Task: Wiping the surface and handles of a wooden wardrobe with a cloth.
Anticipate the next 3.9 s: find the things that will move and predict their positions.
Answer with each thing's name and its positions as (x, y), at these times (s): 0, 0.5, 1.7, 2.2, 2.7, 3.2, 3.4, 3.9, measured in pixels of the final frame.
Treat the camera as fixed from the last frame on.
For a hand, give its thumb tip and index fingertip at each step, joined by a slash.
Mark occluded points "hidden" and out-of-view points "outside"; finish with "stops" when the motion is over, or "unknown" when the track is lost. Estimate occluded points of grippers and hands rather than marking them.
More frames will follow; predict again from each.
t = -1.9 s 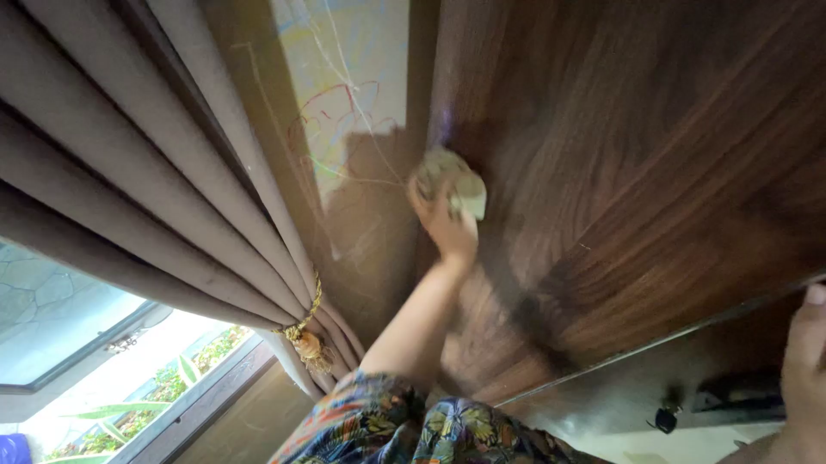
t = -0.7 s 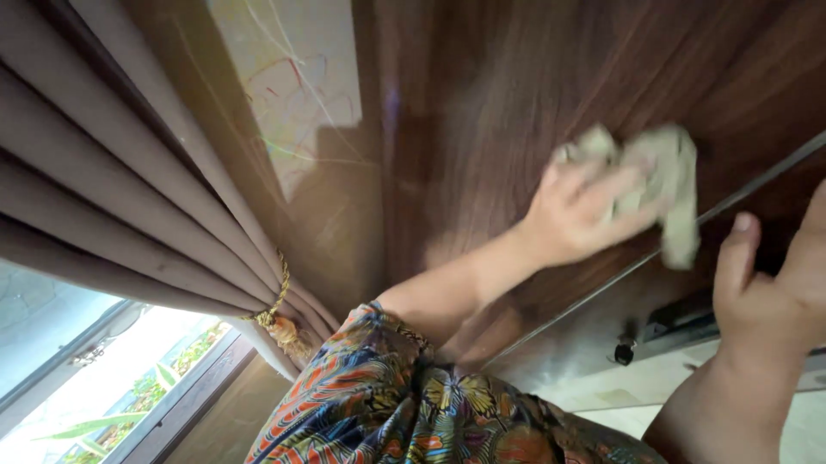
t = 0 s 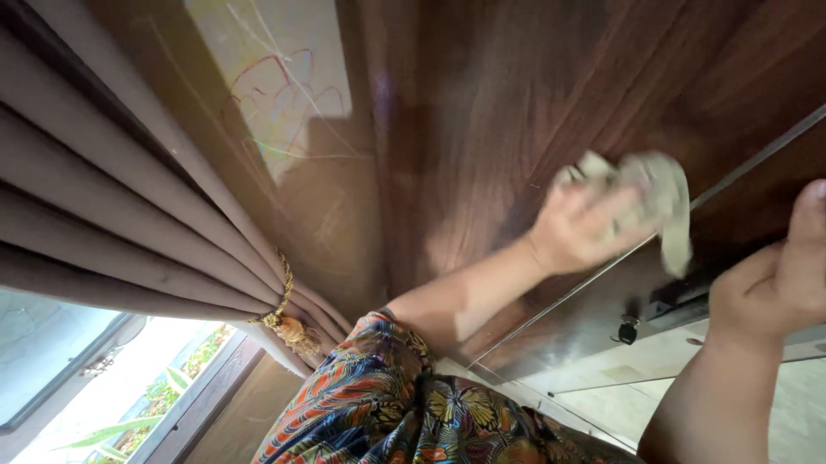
pale green cloth: (639, 197) (559, 147) (607, 229) (700, 233) (660, 285) (778, 253) (671, 292) (705, 225)
left hand: (626, 227)/(660, 221) (558, 170)/(571, 151) (605, 249)/(613, 235) (640, 285)/(724, 228) (643, 244)/(681, 203) (648, 245)/(682, 212) (638, 240)/(671, 209) (610, 213)/(637, 185)
right hand: (797, 244)/(813, 189) (787, 231)/(800, 180) (766, 273)/(772, 227) (626, 274)/(691, 239) (607, 287)/(653, 276) (708, 248)/(813, 254) (615, 297)/(670, 290) (642, 232)/(688, 225)

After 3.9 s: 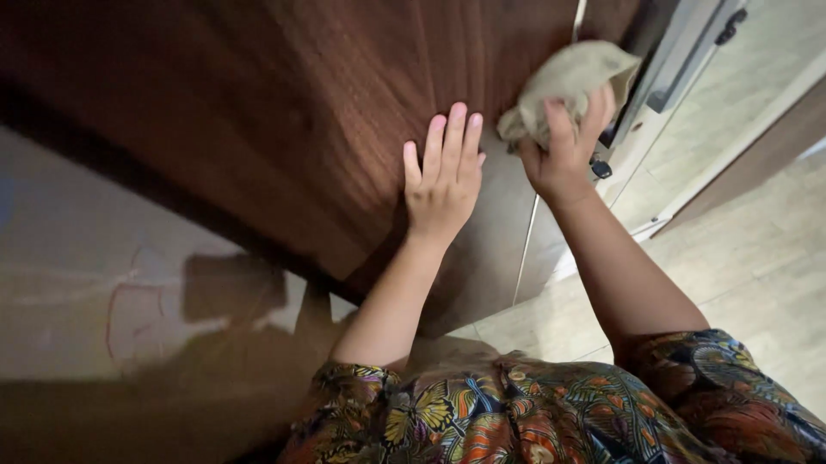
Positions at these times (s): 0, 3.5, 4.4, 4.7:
pale green cloth: (573, 88) (67, 138) outside outside
left hand: (479, 147)/(474, 113) (230, 200)/(115, 195) (235, 198)/(166, 183) (235, 222)/(162, 224)
right hand: (530, 130)/(553, 105) (118, 191)/(103, 179) outside outside

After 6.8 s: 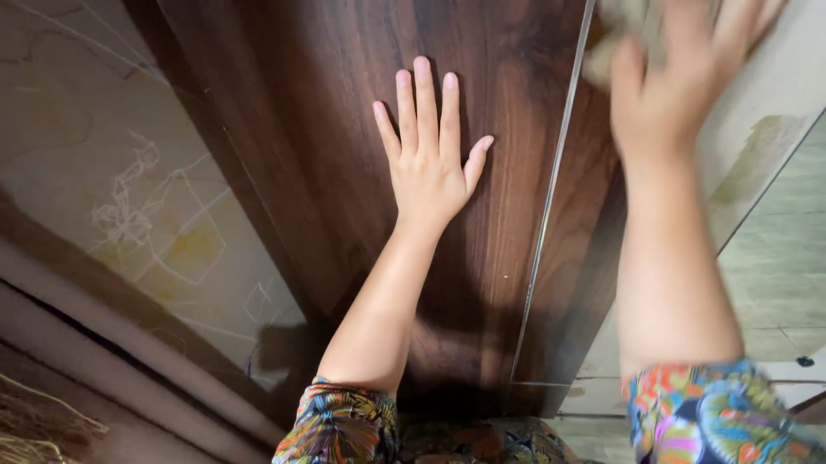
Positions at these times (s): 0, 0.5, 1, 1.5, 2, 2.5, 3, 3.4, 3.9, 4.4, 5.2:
pale green cloth: (632, 32) (645, 59) (603, 222) (656, 145) (684, 108) (658, 206) (562, 224) (557, 167) (555, 133) (501, 183) (449, 166)
left hand: (490, 132)/(446, 76) (492, 139)/(453, 84) (485, 147)/(451, 95) (481, 155)/(448, 108) (476, 164)/(447, 118) (465, 161)/(435, 114) (448, 194)/(435, 155) (447, 195)/(432, 157) (425, 224)/(406, 186) (398, 229)/(374, 193) (374, 249)/(350, 209)
right hand: (638, 53)/outside (678, 70)/(721, 11) (580, 236)/(590, 216) (649, 164)/(668, 120) (715, 95)/(745, 56) (640, 218)/(659, 198) (544, 243)/(545, 231) (532, 190)/(537, 168) (534, 162)/(532, 137) (483, 206)/(478, 196) (430, 193)/(416, 184)

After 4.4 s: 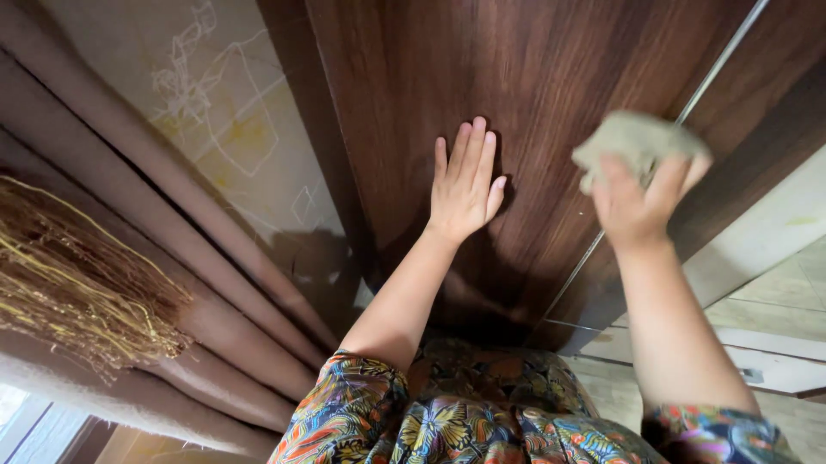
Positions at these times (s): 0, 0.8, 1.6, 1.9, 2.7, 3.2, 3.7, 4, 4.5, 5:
pale green cloth: (638, 147) (586, 117) (451, 116) (399, 186) (401, 156) (355, 164) (392, 151) (444, 171) (383, 126) (369, 146)
left hand: (502, 176)/(489, 132) (473, 192)/(460, 145) (422, 211)/(383, 142) (502, 178)/(458, 92) (403, 206)/(356, 148) (371, 220)/(342, 174) (421, 153)/(424, 133) (468, 186)/(472, 174) (391, 139)/(384, 116) (373, 148)/(361, 138)
right hand: (604, 169)/(607, 156) (550, 144)/(542, 131) (411, 141)/(412, 138) (392, 199)/(398, 166) (374, 205)/(370, 159) (370, 212)/(348, 183) (551, 165)/(581, 119) (567, 166)/(594, 115) (562, 158)/(589, 110) (565, 158)/(588, 112)

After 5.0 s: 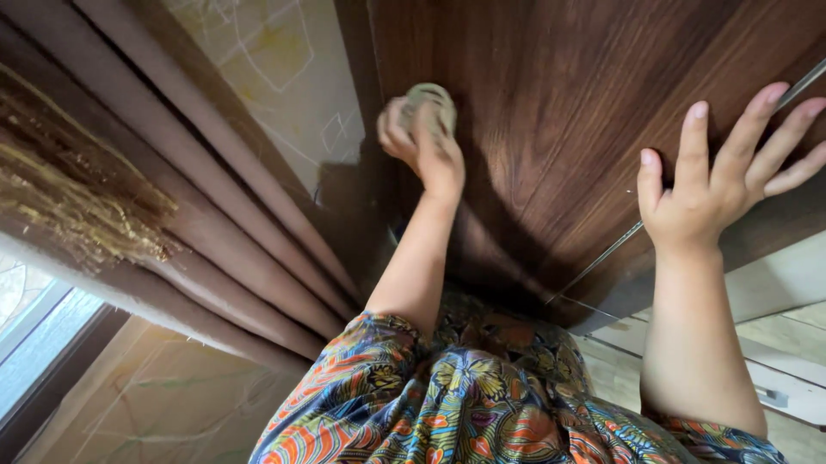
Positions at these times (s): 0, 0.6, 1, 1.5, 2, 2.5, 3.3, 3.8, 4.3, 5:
pale green cloth: (427, 111) (495, 123) (523, 177) (587, 206) (616, 180) (687, 253) (750, 70) (698, 61) (677, 35) outside
left hand: (431, 114)/(421, 101) (510, 124)/(515, 119) (541, 195)/(557, 193) (615, 235)/(638, 226) (653, 185)/(670, 184) (682, 285)/(700, 255) (611, 106)/(615, 53) (589, 104)/(586, 51) (586, 116)/(574, 55) (594, 57)/outside
right hand: (653, 156)/(698, 105) (656, 162)/(695, 114) (683, 160)/(728, 110) (746, 181)/(783, 139) (768, 208)/outside (783, 275)/(803, 246) (703, 113)/(744, 72) (647, 98)/(684, 70) (655, 68)/(662, 52) (738, 25)/outside

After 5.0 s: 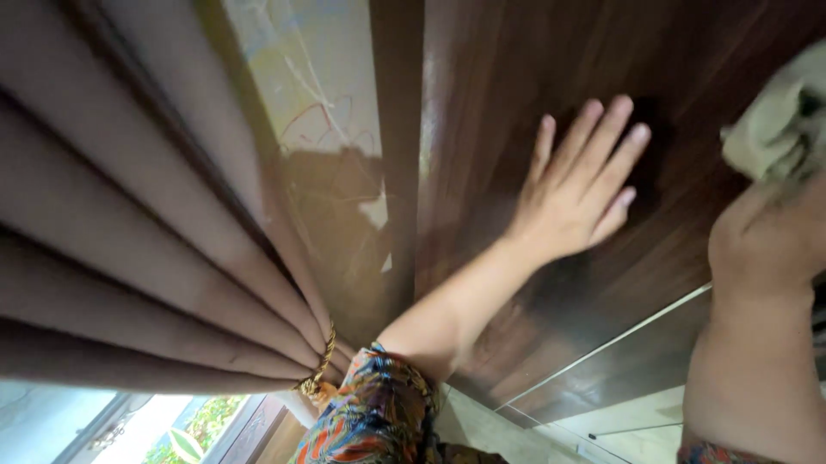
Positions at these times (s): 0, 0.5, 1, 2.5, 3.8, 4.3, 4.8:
pale green cloth: (781, 122) (803, 200) (784, 168) outside outside (766, 161) (684, 85)
left hand: (630, 196)/(639, 131) (665, 208)/(676, 132) (665, 213)/(669, 147) (675, 208)/(669, 137) (665, 202)/(651, 135) (667, 207)/(658, 138) (620, 194)/(598, 134)
right hand: (770, 175)/(800, 136) (714, 216)/(750, 225) (683, 200)/(714, 201) outside outside (742, 198)/(759, 189) (643, 129)/(654, 134)

